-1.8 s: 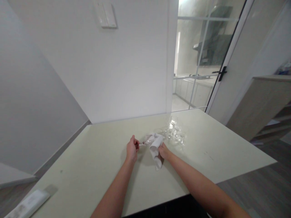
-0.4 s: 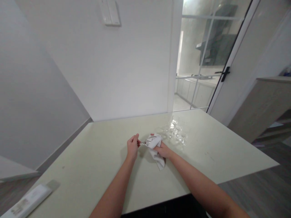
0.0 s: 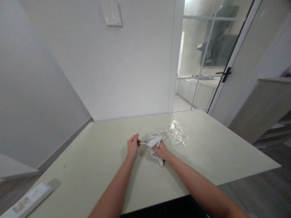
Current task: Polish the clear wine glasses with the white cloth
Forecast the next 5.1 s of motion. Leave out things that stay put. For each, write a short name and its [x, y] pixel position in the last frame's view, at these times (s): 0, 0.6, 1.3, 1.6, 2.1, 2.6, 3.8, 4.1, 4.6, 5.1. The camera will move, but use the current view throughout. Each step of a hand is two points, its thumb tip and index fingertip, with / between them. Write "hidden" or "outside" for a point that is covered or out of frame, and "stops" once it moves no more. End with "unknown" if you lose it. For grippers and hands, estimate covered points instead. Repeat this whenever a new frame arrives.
white cloth: [156, 149] [155, 147] [157, 150] [158, 146] [153, 152] [154, 158] hidden [155, 158] stops
clear wine glass: [148, 142] [149, 142] [155, 141] [155, 138] [149, 140] stops
left hand: [138, 134]/[139, 142] [140, 134]/[140, 142] [153, 141]/[151, 145] [153, 141]/[152, 142] [151, 144]/[149, 136] [146, 141]/[150, 135] [148, 140]/[150, 135] [151, 142]/[150, 136] stops
right hand: [150, 145]/[148, 142] [152, 141]/[150, 138] [150, 144]/[147, 142] [155, 139]/[153, 137] [147, 150]/[146, 149] [145, 152]/[145, 149] unknown

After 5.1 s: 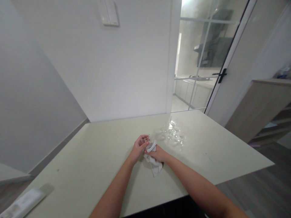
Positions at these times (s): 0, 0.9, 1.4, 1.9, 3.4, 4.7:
white cloth: [153, 159] [153, 159] [153, 160] [155, 158] [150, 152] [151, 162]
clear wine glass: [148, 143] [148, 143] [147, 142] [150, 141] [138, 137] [142, 134]
left hand: [149, 142]/[148, 137] [147, 143]/[148, 136] [150, 144]/[148, 135] [153, 146]/[152, 141] [139, 136]/[136, 131] [146, 138]/[143, 136]
right hand: [144, 153]/[143, 152] [144, 153]/[143, 150] [145, 151]/[144, 150] [147, 148]/[144, 146] [146, 152]/[144, 148] [144, 164]/[145, 162]

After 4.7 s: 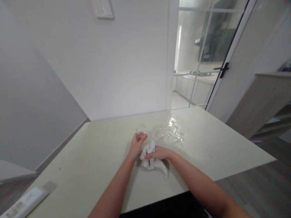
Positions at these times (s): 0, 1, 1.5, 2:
white cloth: [151, 159] [153, 177] [153, 178] [152, 181]
clear wine glass: [141, 131] [158, 134] stops
left hand: [146, 135]/[143, 133] [159, 151]/[161, 142] [160, 151]/[164, 148] [159, 150]/[167, 147]
right hand: [144, 161]/[145, 159] [146, 177]/[143, 173] [146, 175]/[144, 173] [143, 159]/[141, 151]

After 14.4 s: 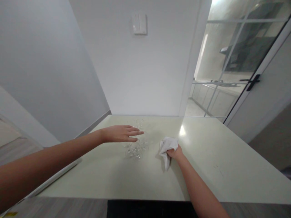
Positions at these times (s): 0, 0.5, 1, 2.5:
white cloth: [167, 150] [158, 152] stops
left hand: [131, 139]/[135, 142] [114, 148]/[111, 143] [129, 152]/[127, 148] [132, 167]/[138, 161]
right hand: [166, 148]/[164, 142] [156, 156]/[152, 148] [154, 162]/[150, 153] [154, 160]/[154, 144]

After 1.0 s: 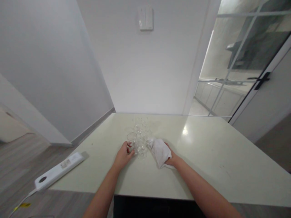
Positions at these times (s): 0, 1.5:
left hand: [134, 150]/[131, 146] [138, 165]/[143, 159]
right hand: [159, 160]/[154, 151] [158, 158]/[158, 143]

